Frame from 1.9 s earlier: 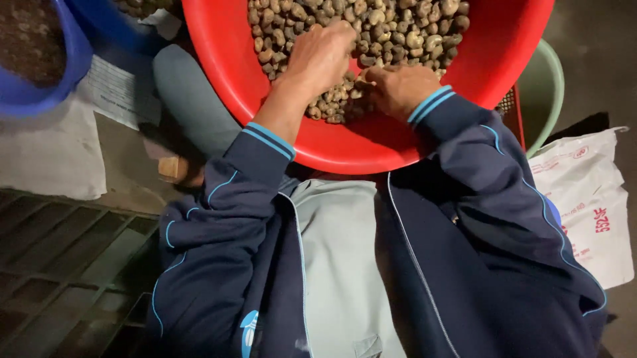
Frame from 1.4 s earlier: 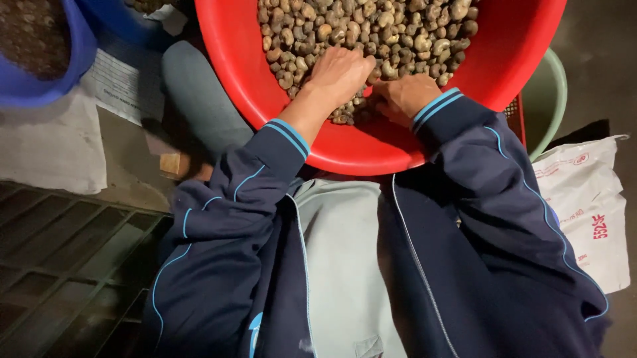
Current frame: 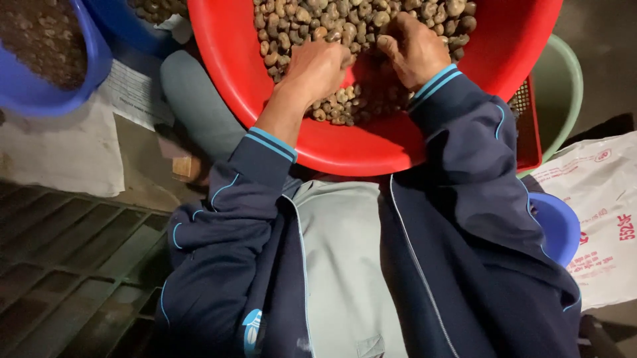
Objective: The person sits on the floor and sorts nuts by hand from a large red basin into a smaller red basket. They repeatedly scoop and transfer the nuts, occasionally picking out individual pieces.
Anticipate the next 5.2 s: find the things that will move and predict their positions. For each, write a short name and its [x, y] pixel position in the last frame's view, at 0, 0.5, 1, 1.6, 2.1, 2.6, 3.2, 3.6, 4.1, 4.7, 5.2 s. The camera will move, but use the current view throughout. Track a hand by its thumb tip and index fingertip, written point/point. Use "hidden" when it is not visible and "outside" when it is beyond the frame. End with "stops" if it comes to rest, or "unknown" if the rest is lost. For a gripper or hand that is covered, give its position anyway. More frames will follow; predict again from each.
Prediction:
handful of dark cashew nuts: hidden [399, 44] [409, 31] hidden hidden hidden hidden hidden hidden [420, 46] hidden
left hand: [338, 73]/[335, 78] [338, 66]/[340, 70] [361, 89]/[354, 82] [344, 124]/[339, 101] [344, 87]/[347, 88] [341, 109]/[337, 110] [330, 101]/[332, 102] [334, 39]/[334, 35] [315, 56]/[317, 47] [321, 73]/[324, 83] [316, 84]/[311, 99]
right hand: [385, 40]/[390, 32] [402, 10]/[395, 8] outside outside outside outside [410, 5]/outside [342, 106]/[340, 102] [345, 109]/[352, 104] [432, 33]/[417, 18] [392, 41]/[394, 51]

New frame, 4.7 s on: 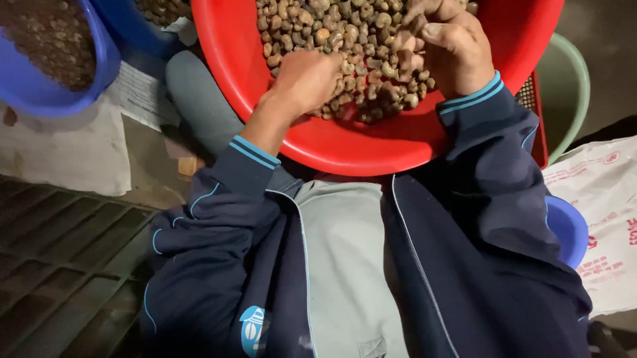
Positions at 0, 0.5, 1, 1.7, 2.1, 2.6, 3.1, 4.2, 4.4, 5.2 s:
left hand: [321, 73]/[324, 83] [316, 84]/[312, 100] [313, 77]/[318, 80] [314, 51]/[315, 50] [321, 81]/[319, 86] [328, 76]/[324, 84] [310, 29]/[311, 32] [306, 73]/[313, 78] [307, 78]/[306, 91] [336, 41]/[333, 33]
right hand: [430, 33]/[415, 18] [391, 41]/[393, 51] [350, 96]/[338, 80] [346, 108]/[338, 94] [386, 87]/[387, 69] [384, 72]/[390, 64] [371, 86]/[368, 72] [352, 77]/[358, 59] [372, 74]/[373, 51] [360, 55]/[366, 52]

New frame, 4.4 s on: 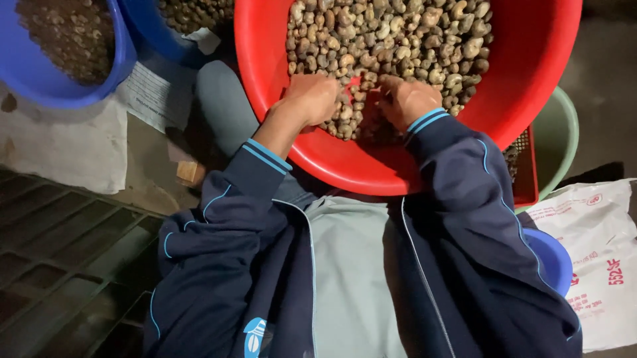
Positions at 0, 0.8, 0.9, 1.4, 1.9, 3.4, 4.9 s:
left hand: [326, 102]/[324, 113] [357, 72]/[355, 64] [355, 60]/[359, 55] [350, 46]/[361, 41] [342, 65]/[346, 66] [358, 127]/[359, 132] [310, 105]/[315, 116]
right hand: [386, 104]/[388, 83] [377, 86]/[383, 84] [362, 95]/[362, 90] [367, 88]/[371, 76] [363, 127]/[352, 112] [428, 94]/[435, 82] [374, 149]/[374, 135]

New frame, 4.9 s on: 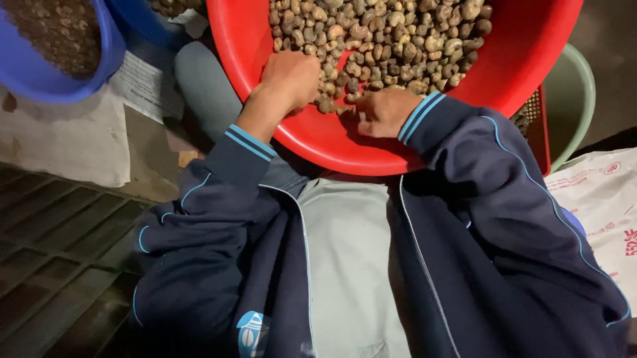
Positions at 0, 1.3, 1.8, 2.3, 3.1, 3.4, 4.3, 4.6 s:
left hand: [293, 84]/[299, 95] [310, 40]/[311, 43] [302, 41]/[300, 48] [303, 52]/[307, 59] [310, 51]/[314, 60] [317, 59]/[317, 62] [316, 54]/[314, 44] [324, 51]/[321, 47]
right hand: [364, 127]/[365, 112] [348, 111]/[337, 97] [342, 82]/[343, 68] [344, 59]/[344, 55] [380, 14]/[373, 11] outside [346, 57]/[345, 41] [359, 37]/[363, 23]

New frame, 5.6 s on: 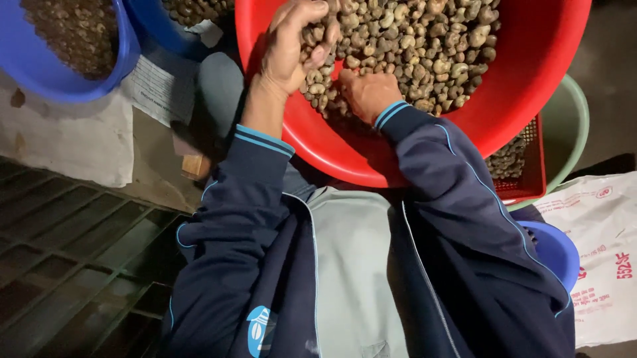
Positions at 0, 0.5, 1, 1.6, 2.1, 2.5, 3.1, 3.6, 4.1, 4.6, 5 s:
handful of dark cashew nuts: hidden [392, 60] [376, 61] [355, 66] [401, 69] [553, 162] hidden hidden hidden hidden hidden
left hand: [316, 8]/[332, 12] outside/[332, 20] [340, 6]/[350, 5] [340, 12]/[370, 16] [337, 6]/[347, 3] [341, 28]/[346, 24] [320, 21]/[326, 6] [310, 36]/[322, 9] [310, 44]/[324, 27] [311, 22]/outside [309, 31]/outside
right hand: [347, 86]/[351, 77] [387, 36]/[385, 34] [395, 15]/[361, 47] [378, 22]/[352, 18] [409, 50]/[402, 37] [575, 149]/[569, 142] [595, 126]/[615, 107] [323, 118]/[306, 87] [409, 146]/[389, 124] [337, 69]/[332, 22] [348, 118]/[336, 79]

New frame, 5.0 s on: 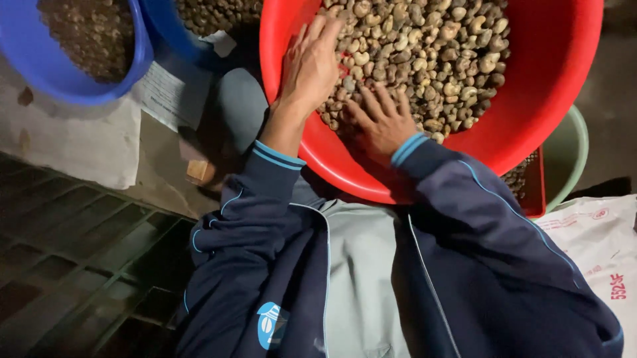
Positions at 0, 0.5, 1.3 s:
left hand: [328, 48]/[343, 19] [327, 57]/[344, 35] [330, 96]/[339, 99]
right hand: [358, 132]/[350, 94] [382, 127]/[374, 92] [388, 73]/[389, 60]

